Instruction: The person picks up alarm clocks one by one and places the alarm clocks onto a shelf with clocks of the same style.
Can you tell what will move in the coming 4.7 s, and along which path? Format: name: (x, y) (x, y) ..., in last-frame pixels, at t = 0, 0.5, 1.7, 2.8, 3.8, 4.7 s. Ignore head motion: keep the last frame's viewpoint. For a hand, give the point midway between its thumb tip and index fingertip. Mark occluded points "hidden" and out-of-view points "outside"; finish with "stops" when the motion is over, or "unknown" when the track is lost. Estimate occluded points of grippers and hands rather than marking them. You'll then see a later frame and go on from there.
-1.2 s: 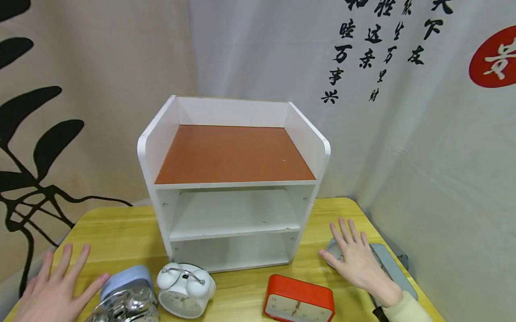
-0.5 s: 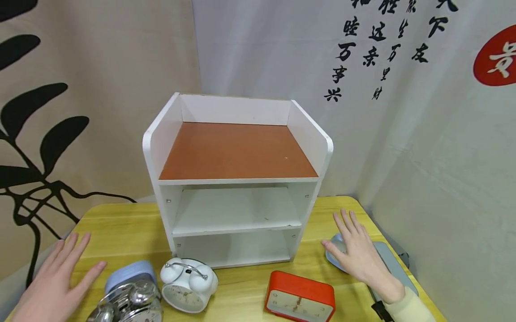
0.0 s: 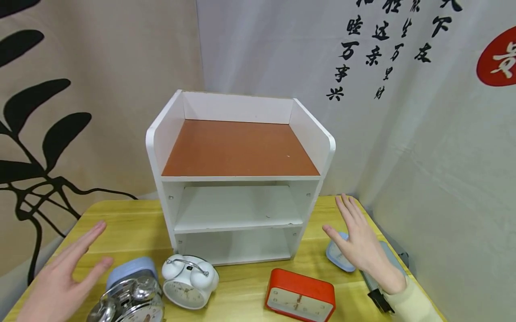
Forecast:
white twin-bell alarm clock: (190, 282) (190, 282) (190, 282) (190, 282) (203, 283) (205, 278)
left hand: (104, 237) (129, 244) (187, 264) (186, 271) (199, 280) (204, 274)
right hand: (325, 211) (325, 190) (314, 153) (312, 156) stops

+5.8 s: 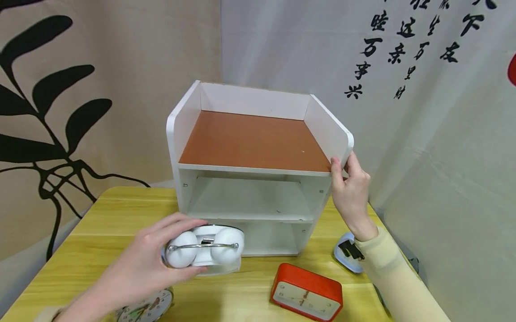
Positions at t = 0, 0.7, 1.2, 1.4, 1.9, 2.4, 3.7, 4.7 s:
white twin-bell alarm clock: (207, 249) (203, 213) (208, 165) (209, 148) (223, 127) (220, 120) stops
left hand: (205, 247) (199, 215) (202, 160) (204, 139) (218, 113) (216, 103) (212, 103) (207, 100)

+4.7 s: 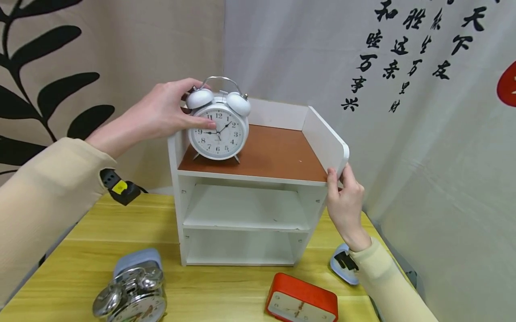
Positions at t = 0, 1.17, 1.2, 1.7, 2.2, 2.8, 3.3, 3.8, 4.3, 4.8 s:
left hand: (209, 108) (206, 95) (205, 96) (174, 114) (138, 188) (137, 244) (136, 263) (128, 276) (126, 283) (133, 289)

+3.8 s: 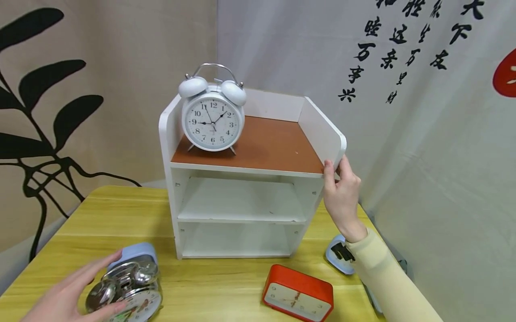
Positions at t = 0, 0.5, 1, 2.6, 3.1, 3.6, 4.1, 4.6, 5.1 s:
silver twin-bell alarm clock: (126, 291) (126, 291) (129, 288) hidden (145, 284) (166, 268) (197, 251) (231, 226) (261, 201)
left hand: (122, 272) (120, 279) (128, 285) unknown

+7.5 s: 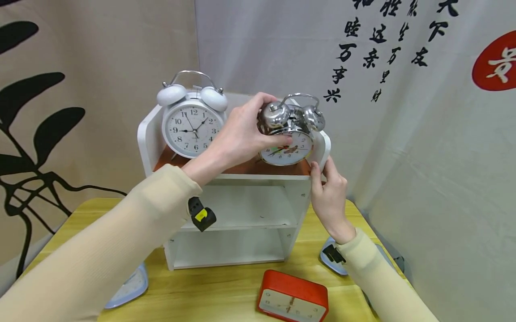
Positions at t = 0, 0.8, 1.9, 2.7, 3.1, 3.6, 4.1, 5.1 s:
left hand: (280, 123) (280, 111) (274, 105) (276, 103) (282, 112) (275, 135) (260, 169) (195, 214)

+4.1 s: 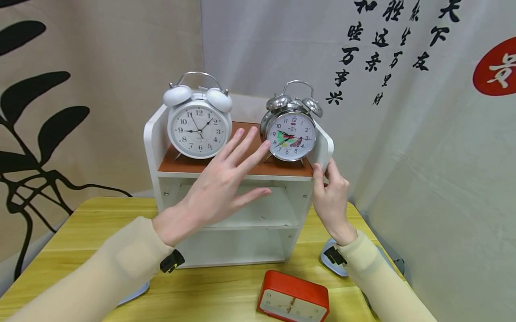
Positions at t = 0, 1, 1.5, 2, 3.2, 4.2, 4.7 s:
light blue square alarm clock: (135, 289) (135, 289) (135, 289) (135, 289) (135, 289) (126, 280) (138, 277)
left hand: (264, 169) (200, 213) (161, 227) (137, 238) (122, 259) (125, 270) (136, 276)

